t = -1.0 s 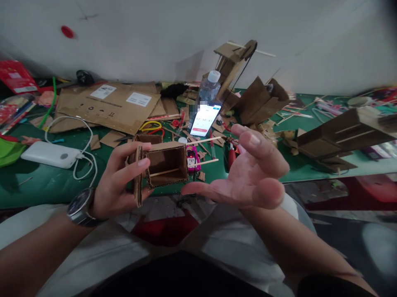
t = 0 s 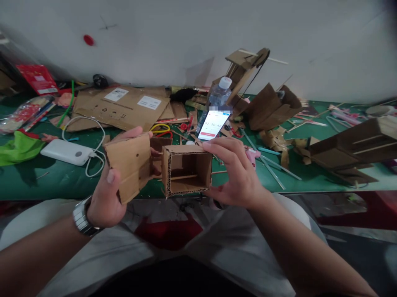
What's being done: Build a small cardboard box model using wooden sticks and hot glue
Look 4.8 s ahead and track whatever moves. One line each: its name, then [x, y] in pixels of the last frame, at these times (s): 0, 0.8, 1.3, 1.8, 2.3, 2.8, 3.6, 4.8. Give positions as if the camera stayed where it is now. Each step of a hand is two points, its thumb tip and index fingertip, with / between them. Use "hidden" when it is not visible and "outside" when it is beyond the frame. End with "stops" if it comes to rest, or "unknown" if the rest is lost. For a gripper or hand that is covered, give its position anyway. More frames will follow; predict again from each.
small open cardboard box: [187, 170] [181, 172] [180, 172] [177, 172] [171, 172] stops
flat cardboard panel with holes: [130, 167] [149, 172] [150, 172] [151, 170] [144, 166] [144, 164] stops
thin wooden stick: [194, 176] [188, 178] [187, 178] [185, 178] [180, 181] [192, 184] stops
left hand: [125, 174]/[152, 143] [147, 181]/[153, 141] [149, 191]/[154, 139] [152, 189]/[154, 138] [158, 178]/[149, 137] [153, 177]/[148, 136] [153, 177]/[149, 135] [155, 176]/[147, 132]
right hand: [199, 178]/[201, 144] [199, 177]/[196, 145] [194, 180]/[195, 142] [196, 178]/[193, 143] [189, 181]/[189, 146] [212, 164]/[208, 160] [205, 162]/[207, 172] [205, 164]/[205, 173]

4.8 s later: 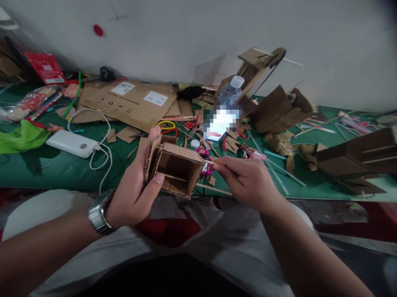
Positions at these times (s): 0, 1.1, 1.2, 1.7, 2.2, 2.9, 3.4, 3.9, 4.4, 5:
small open cardboard box: [177, 171] [177, 172] [177, 173] [178, 173] [178, 174] [178, 174] [177, 174] [178, 174] [182, 178] [182, 181]
flat cardboard panel with holes: [153, 158] [153, 159] [154, 160] [154, 160] [154, 162] [154, 162] [153, 162] [155, 161] [160, 165] [160, 173]
thin wooden stick: [198, 185] [197, 185] [198, 186] [199, 187] [199, 187] [199, 189] [198, 189] [198, 189] [201, 195] [201, 195]
left hand: [162, 174]/[158, 128] [159, 172]/[163, 132] [160, 174]/[162, 132] [162, 175]/[164, 132] [161, 176]/[163, 131] [162, 178]/[163, 131] [160, 175]/[164, 131] [162, 177]/[162, 132] [164, 178]/[170, 136] [170, 183]/[181, 144]
right hand: [213, 165]/[211, 173] [211, 165]/[210, 173] [211, 165]/[213, 180] [211, 164]/[212, 178] [210, 165]/[210, 178] [207, 165]/[209, 181] [207, 166]/[212, 182] [206, 166]/[212, 182] [202, 167]/[203, 181] [202, 171]/[202, 182]

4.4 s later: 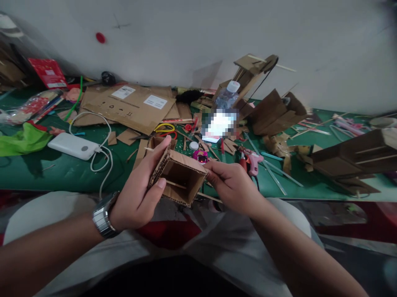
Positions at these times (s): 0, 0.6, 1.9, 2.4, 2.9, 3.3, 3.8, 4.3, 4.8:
small open cardboard box: [181, 177] [181, 181] [176, 168] [192, 144] [170, 155] [167, 161] [176, 147] [173, 151] [207, 130]
flat cardboard panel with holes: [159, 165] [160, 173] [149, 168] [166, 137] [151, 140] [166, 148] [178, 133] [176, 139] [228, 119]
thin wooden stick: hidden hidden [203, 153] [196, 131] [154, 116] [188, 137] [193, 125] [193, 133] [172, 152]
thin wooden stick: [199, 194] [200, 194] [179, 174] [185, 158] [159, 159] [170, 154] [182, 150] [180, 158] [197, 153]
left hand: [164, 178]/[170, 138] [169, 183]/[180, 146] [166, 182]/[162, 139] [163, 186]/[131, 119] [160, 165]/[128, 129] [161, 172]/[140, 135] [149, 170]/[151, 117] [154, 168]/[162, 137] [161, 185]/[164, 128]
right hand: [200, 168]/[202, 181] [200, 172]/[201, 182] [198, 176]/[195, 172] [201, 164]/[200, 170] [184, 177]/[184, 174] [180, 190]/[187, 135] [179, 159]/[183, 127] [178, 166]/[184, 132] [219, 139]/[209, 134]

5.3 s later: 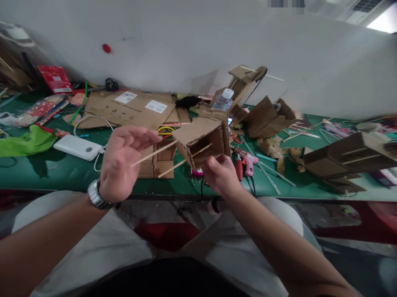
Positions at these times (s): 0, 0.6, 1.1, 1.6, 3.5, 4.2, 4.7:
small open cardboard box: [200, 142] [184, 154] [189, 158] [189, 160] [185, 147] [191, 154] [180, 165]
flat cardboard panel with holes: [222, 132] [213, 153] [215, 159] [212, 158] [200, 152] [213, 155] [203, 167]
thin wooden stick: [161, 149] [155, 151] [163, 156] [164, 160] [159, 145] hidden hidden
thin wooden stick: [186, 160] [190, 163] [163, 167] hidden [158, 114] [153, 136] hidden
left hand: [120, 158]/[148, 136] [156, 146]/[148, 159] [161, 151]/[149, 161] [165, 156]/[148, 166] [153, 139]/[152, 138] [173, 172]/[180, 154] [168, 173]/[183, 161]
right hand: [207, 160]/[203, 144] [222, 190]/[216, 143] [216, 161]/[215, 146] [211, 163]/[211, 149] [201, 171]/[197, 141] [193, 176]/[207, 136] [185, 195]/[196, 142]

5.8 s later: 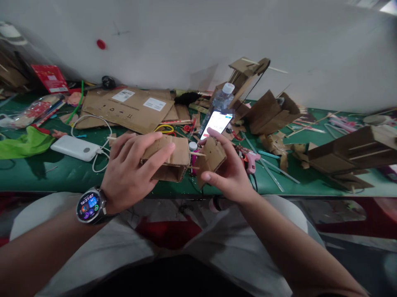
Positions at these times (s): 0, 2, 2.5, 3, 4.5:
small open cardboard box: [169, 158] hidden [170, 150] [169, 155] [165, 158]
flat cardboard panel with holes: [211, 161] [229, 151] [211, 146] [197, 144] [186, 150]
thin wooden stick: hidden hidden [157, 135] [159, 145] [157, 148]
thin wooden stick: [196, 153] hidden [187, 120] [188, 136] [180, 144]
right hand: [199, 177]/[206, 131] [222, 156]/[219, 126] [201, 152]/[196, 130] [185, 138]/[182, 141] [177, 150]/[175, 151]

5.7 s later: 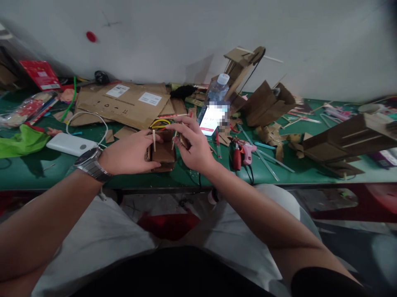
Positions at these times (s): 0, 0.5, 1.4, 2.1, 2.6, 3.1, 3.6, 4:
flat cardboard panel with holes: [184, 141] [186, 136] [187, 144] [189, 148] [183, 155] [189, 155] [191, 147] [197, 133]
thin wooden stick: [154, 141] [152, 135] [152, 122] [152, 120] [157, 138] stops
thin wooden stick: [174, 138] [173, 131] [175, 119] [175, 117] [178, 137] stops
cardboard sleeve on flat base: [157, 161] [158, 160] [152, 150] [157, 149] [162, 159] stops
left hand: [160, 164]/[163, 144] [161, 158]/[161, 139] [160, 135]/[156, 113] [162, 138]/[153, 115] [164, 151]/[163, 140] [161, 154]/[161, 144] [161, 156]/[166, 119] [165, 146]/[163, 126]
right hand: [178, 137]/[165, 128] [177, 138]/[169, 113] [175, 157]/[167, 125] [177, 183]/[176, 122] [176, 165]/[167, 150] [177, 164]/[170, 146] [190, 148]/[170, 127] [184, 143]/[184, 114]

